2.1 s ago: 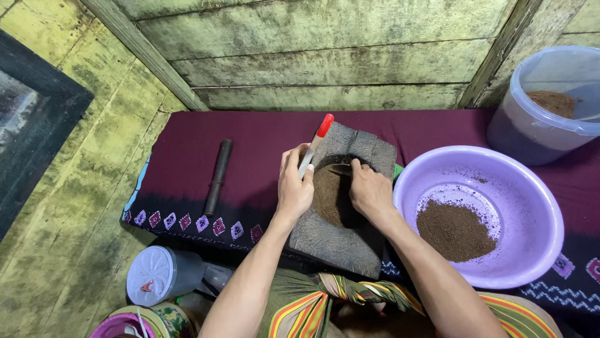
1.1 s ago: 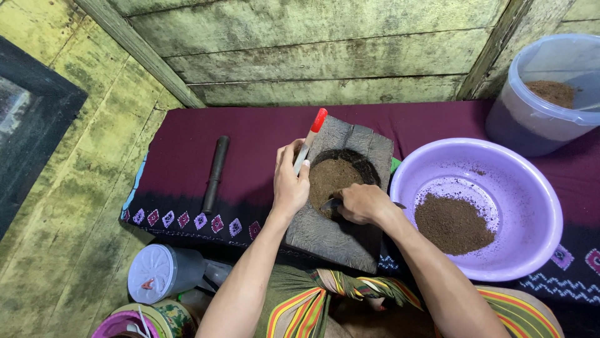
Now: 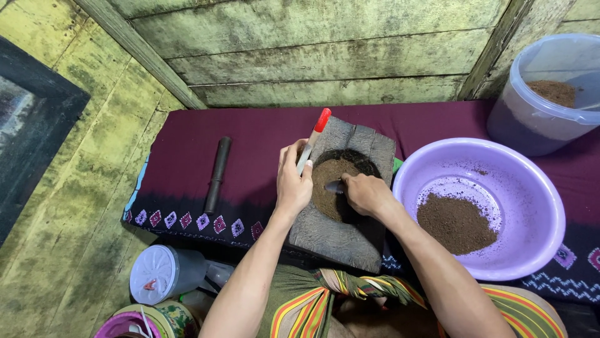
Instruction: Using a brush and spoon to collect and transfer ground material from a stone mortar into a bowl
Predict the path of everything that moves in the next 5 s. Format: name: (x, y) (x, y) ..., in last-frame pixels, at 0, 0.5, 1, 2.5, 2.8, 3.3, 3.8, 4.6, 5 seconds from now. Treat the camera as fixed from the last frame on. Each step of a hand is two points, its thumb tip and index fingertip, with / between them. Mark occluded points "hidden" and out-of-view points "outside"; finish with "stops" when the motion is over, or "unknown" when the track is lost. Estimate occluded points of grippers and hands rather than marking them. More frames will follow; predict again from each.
metal spoon: (340, 188) (345, 173) (339, 191) (345, 176) (331, 200) (349, 164) (333, 197) (331, 201) (337, 179)
right hand: (351, 186)/(349, 185) (360, 177)/(353, 164) (351, 190)/(337, 183) (359, 177)/(348, 168) (339, 197)/(334, 196) (365, 175)/(360, 166) (345, 196)/(336, 188) (334, 199)/(332, 196) (348, 186)/(344, 174)

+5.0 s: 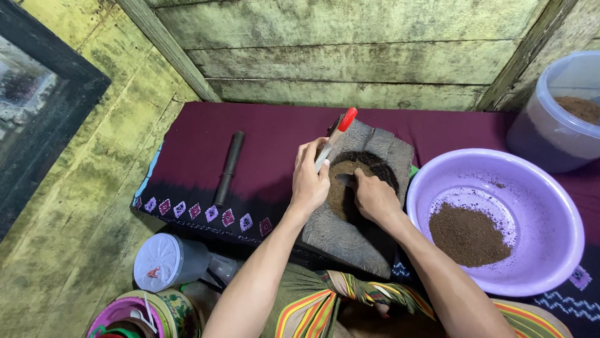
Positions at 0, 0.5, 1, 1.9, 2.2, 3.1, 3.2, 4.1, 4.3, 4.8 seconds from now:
metal spoon: (352, 181) (355, 171) (361, 166) (357, 172) (355, 170) (361, 169) (359, 170) (357, 172) (346, 192) (361, 170)
right hand: (363, 189)/(358, 176) (368, 187)/(363, 174) (373, 180)/(373, 173) (370, 180)/(369, 168) (367, 176)/(365, 166) (367, 170)/(370, 167) (365, 172)/(366, 167) (370, 179)/(364, 166) (357, 190)/(342, 183) (375, 175)/(368, 166)

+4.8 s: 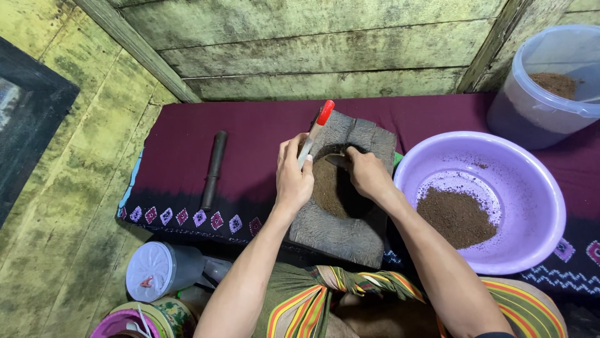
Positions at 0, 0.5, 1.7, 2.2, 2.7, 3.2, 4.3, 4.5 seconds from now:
metal spoon: (343, 162) (340, 175) (347, 185) (348, 178) (348, 189) (347, 195) (344, 166) (342, 196)
right hand: (357, 167)/(350, 158) (355, 173)/(343, 169) (359, 185)/(357, 187) (363, 181)/(362, 185) (363, 186)/(361, 189) (364, 193)/(360, 193) (357, 169)/(345, 161) (358, 189)/(352, 189)

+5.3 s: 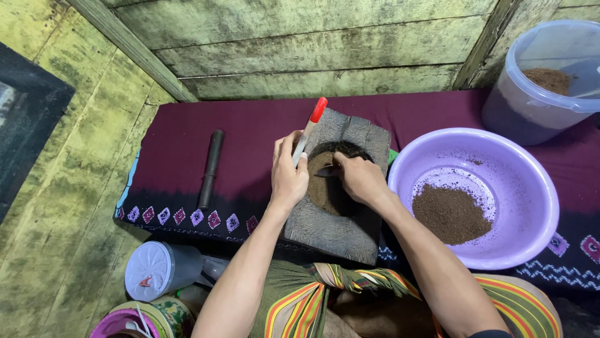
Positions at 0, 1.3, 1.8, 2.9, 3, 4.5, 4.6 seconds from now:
metal spoon: (336, 172) (333, 187) (331, 191) (336, 168) (333, 171) (348, 161) (348, 172)
right hand: (347, 173)/(337, 162) (341, 192)/(334, 187) (323, 186)/(321, 181) (338, 168)/(336, 163) (331, 173)/(332, 167) (356, 158)/(348, 158) (358, 166)/(351, 170)

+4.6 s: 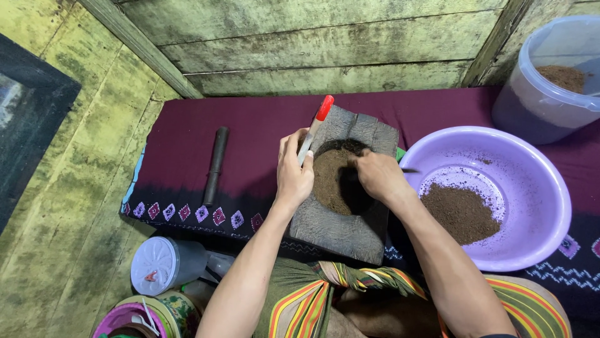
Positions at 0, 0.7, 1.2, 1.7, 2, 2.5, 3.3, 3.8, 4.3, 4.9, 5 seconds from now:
red-tipped paintbrush: (309, 137) (309, 137) (308, 138) (309, 139) (280, 124) (361, 201) (383, 177) (371, 172) (345, 141) (303, 142) (310, 146)
metal spoon: (352, 169) (361, 185) (356, 194) (351, 196) (349, 193) (374, 174) (501, 203) (494, 190) (435, 172) (343, 182) (345, 188)
left hand: (311, 155)/(309, 130) (311, 154)/(308, 129) (310, 155)/(309, 129) (310, 155)/(308, 131) (289, 144)/(291, 131) (349, 216)/(361, 196) (384, 190)/(385, 169) (372, 182)/(371, 160) (355, 157)/(341, 138) (309, 151)/(301, 140) (315, 151)/(313, 138)
right hand: (363, 162)/(355, 167) (372, 181)/(370, 189) (368, 192)/(371, 196) (360, 203)/(366, 198) (356, 203)/(364, 197) (387, 183)/(379, 171) (508, 205)/(502, 195) (504, 194)/(504, 190) (454, 158)/(443, 162) (349, 180)/(348, 178) (351, 187)/(345, 190)

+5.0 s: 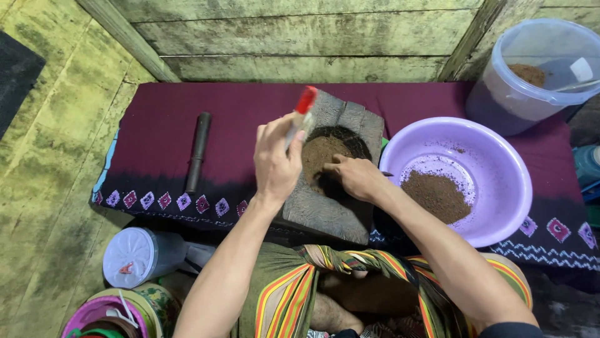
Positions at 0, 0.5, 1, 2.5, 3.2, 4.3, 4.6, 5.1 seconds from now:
red-tipped paintbrush: (297, 126) (285, 113) (286, 109) (308, 109) (311, 110) (337, 163) (348, 151) (339, 143)
metal spoon: (328, 175) (341, 158) (316, 148) (345, 168) (340, 178) (383, 167) (438, 162) (465, 175)
left hand: (302, 131)/(300, 118) (296, 123)/(296, 107) (291, 118)/(294, 107) (307, 122)/(306, 109) (307, 122)/(309, 109) (351, 181)/(346, 162) (351, 176)/(341, 152) (341, 156)/(340, 137)
right hand: (334, 173)/(328, 176) (349, 159)/(348, 157) (322, 149)/(320, 143) (355, 169)/(354, 172) (354, 179)/(353, 180) (383, 178)/(387, 168) (435, 172)/(440, 167) (472, 172)/(465, 158)

